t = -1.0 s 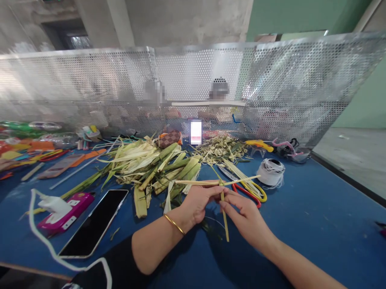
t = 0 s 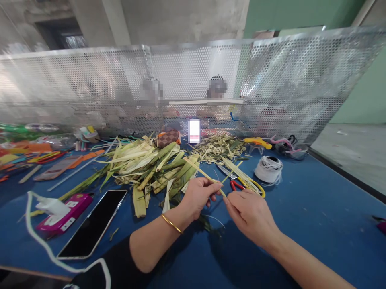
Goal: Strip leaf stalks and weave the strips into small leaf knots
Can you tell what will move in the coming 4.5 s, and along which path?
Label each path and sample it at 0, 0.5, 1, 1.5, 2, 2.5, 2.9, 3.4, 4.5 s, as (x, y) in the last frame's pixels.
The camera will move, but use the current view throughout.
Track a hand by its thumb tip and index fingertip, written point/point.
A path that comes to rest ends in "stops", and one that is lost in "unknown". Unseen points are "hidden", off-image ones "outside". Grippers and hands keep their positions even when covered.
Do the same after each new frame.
woven leaf strip knot: (219, 186) (225, 198) (229, 205) (234, 213) (217, 178) (221, 185) (218, 182) (218, 188) (219, 189)
left hand: (223, 185)/(221, 189) (231, 193)/(227, 200) (234, 203)/(232, 213) (241, 211)/(237, 221) (221, 183)/(222, 181) (226, 188)/(223, 184) (221, 182)/(221, 183) (223, 184)/(221, 186) (222, 185)/(222, 186)
right hand: (226, 199)/(233, 215) (231, 183)/(232, 192) (234, 185)/(235, 193) (229, 188)/(234, 196) (221, 192)/(220, 198) (216, 202)/(219, 215) (220, 192)/(220, 200) (227, 205)/(218, 204) (220, 206)/(226, 215)

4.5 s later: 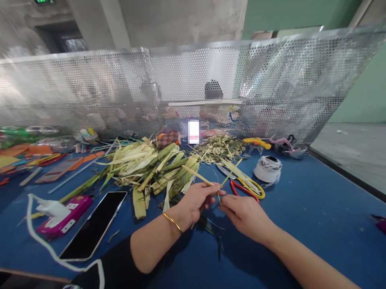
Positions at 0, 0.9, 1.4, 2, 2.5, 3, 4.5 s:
left hand: (222, 186)/(221, 186) (227, 192)/(227, 201) (223, 186)/(222, 195) (228, 191)/(227, 191) (230, 193)/(227, 192) (229, 192)/(228, 189) (227, 189)/(222, 188)
right hand: (219, 206)/(225, 215) (230, 197)/(229, 202) (225, 206)/(220, 208) (225, 199)/(224, 203) (217, 208)/(212, 208) (228, 189)/(229, 194) (229, 189)/(229, 191)

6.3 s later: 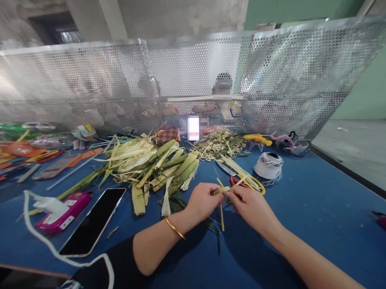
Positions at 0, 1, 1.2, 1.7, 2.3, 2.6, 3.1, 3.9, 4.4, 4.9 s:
woven leaf strip knot: (223, 191) (233, 214) (233, 212) (233, 206) (223, 191) (229, 205) (224, 191) (216, 183) (219, 181) (217, 184)
left hand: (222, 197)/(224, 202) (236, 222)/(226, 228) (241, 224)/(227, 226) (237, 210)/(228, 220) (232, 197)/(230, 205) (233, 210)/(227, 219) (232, 196)/(227, 205) (224, 185)/(222, 187) (230, 189)/(227, 189) (225, 183)/(225, 188)
right hand: (226, 193)/(232, 206) (230, 183)/(236, 194) (229, 182)/(233, 193) (234, 178)/(236, 189) (234, 180)/(231, 179) (225, 191)/(231, 200) (232, 186)/(229, 186) (217, 203)/(211, 202) (220, 197)/(219, 205) (220, 212)/(217, 222)

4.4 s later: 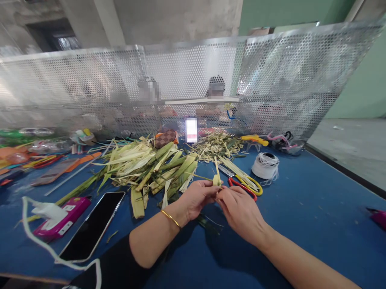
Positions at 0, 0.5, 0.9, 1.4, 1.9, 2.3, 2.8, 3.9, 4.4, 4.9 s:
woven leaf strip knot: (217, 182) (215, 185) (214, 182) (215, 182) (216, 183) (225, 201) (227, 206) (230, 204) (218, 179) (219, 182)
left hand: (227, 189)/(225, 189) (223, 184)/(223, 189) (218, 180)/(220, 183) (220, 182)/(217, 184) (216, 174)/(221, 186) (234, 199)/(229, 205) (235, 208)/(237, 216) (237, 205)/(236, 212) (224, 183)/(225, 179) (226, 185)/(225, 183)
right hand: (218, 198)/(217, 205) (218, 212)/(215, 223) (213, 220)/(207, 221) (227, 191)/(232, 204) (231, 190)/(226, 199) (228, 181)/(229, 188) (226, 189)/(225, 191) (228, 180)/(229, 196) (239, 175)/(239, 177) (216, 194)/(224, 213)

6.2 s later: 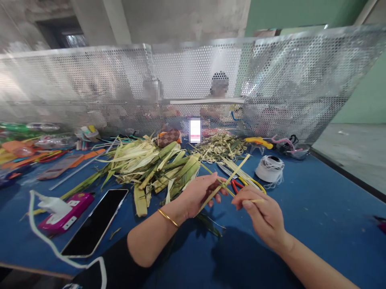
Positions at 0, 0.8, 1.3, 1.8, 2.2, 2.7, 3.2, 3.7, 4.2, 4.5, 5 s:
woven leaf strip knot: (222, 184) (227, 201) (228, 205) (227, 203) (226, 194) (226, 187) (225, 189) (219, 184) (222, 185) (221, 187) (221, 178)
left hand: (222, 174)/(228, 185) (237, 204)/(236, 208) (232, 208)/(234, 217) (238, 195)/(236, 209) (235, 193)/(234, 201) (228, 184)/(232, 189) (228, 186)/(231, 190) (224, 181)/(224, 185) (224, 180)/(228, 186) (225, 185)/(224, 185) (223, 184)/(222, 177)
right hand: (244, 202)/(233, 208) (235, 182)/(233, 188) (228, 194)/(227, 196) (234, 189)/(230, 190) (243, 180)/(239, 171) (230, 192)/(229, 199) (232, 191)/(236, 203) (231, 195)/(229, 193) (240, 183)/(238, 186) (232, 186)/(232, 193) (234, 191)/(235, 200)

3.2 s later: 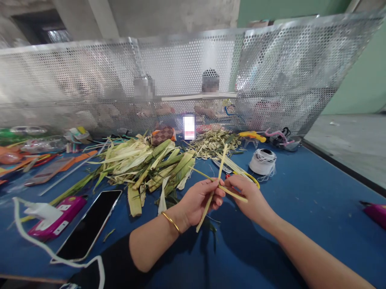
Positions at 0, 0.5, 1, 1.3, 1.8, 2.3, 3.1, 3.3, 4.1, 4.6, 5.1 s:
woven leaf strip knot: (217, 185) (211, 180) (215, 181) (214, 183) (213, 174) (218, 176) (225, 205) (227, 208) (211, 184) (213, 182) (215, 184)
left hand: (221, 181)/(223, 185) (217, 177)/(217, 181) (217, 176)/(220, 182) (217, 180)/(217, 181) (216, 180)/(215, 173) (217, 184)/(224, 175) (239, 205)/(237, 218) (241, 211)/(238, 221) (214, 177)/(219, 181) (221, 183)/(223, 181) (226, 189)/(225, 184)
right hand: (224, 186)/(228, 198) (223, 190)/(222, 189) (232, 178)/(230, 181) (224, 181)/(225, 188) (227, 186)/(228, 195) (233, 177)/(238, 191) (221, 190)/(219, 183) (219, 192)/(221, 199) (220, 194)/(219, 199) (218, 195)/(213, 194) (211, 206)/(208, 209)

